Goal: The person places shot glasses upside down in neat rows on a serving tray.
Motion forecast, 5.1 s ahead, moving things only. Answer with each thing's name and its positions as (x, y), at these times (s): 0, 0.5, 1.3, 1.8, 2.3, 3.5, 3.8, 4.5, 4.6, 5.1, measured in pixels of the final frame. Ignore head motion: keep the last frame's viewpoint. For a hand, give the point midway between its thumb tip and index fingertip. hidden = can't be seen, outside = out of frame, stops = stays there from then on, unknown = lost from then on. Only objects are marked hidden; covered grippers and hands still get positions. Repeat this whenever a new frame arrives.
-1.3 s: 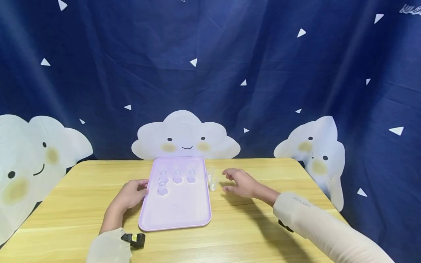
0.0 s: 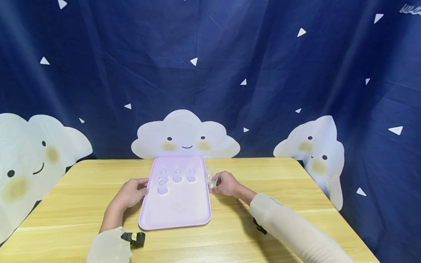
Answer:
clear shot glass: (213, 182) (216, 181) (202, 182) (188, 181) (176, 180) (177, 183) stops
right hand: (209, 189) (212, 190) (202, 188) (190, 185) (180, 181) (174, 180) (173, 182) (173, 182) (176, 179) (194, 166)

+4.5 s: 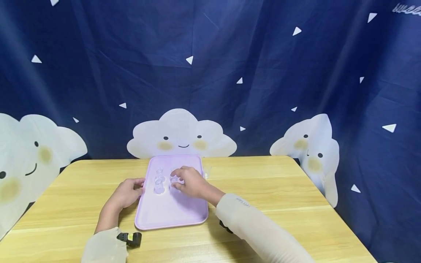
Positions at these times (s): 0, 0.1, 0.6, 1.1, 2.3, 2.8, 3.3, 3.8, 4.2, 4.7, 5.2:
right hand: (170, 181) (173, 178) (190, 165) (200, 165) (207, 178) (206, 178) (208, 174) (210, 173) (210, 172) (207, 175) (203, 176)

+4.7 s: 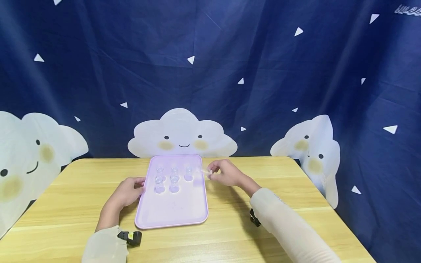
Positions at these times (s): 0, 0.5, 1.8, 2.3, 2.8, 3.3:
clear shot glass: (206, 172) (200, 177) (190, 181) stops
right hand: (207, 175) (203, 175) (187, 178) (186, 181) (186, 181) (192, 177)

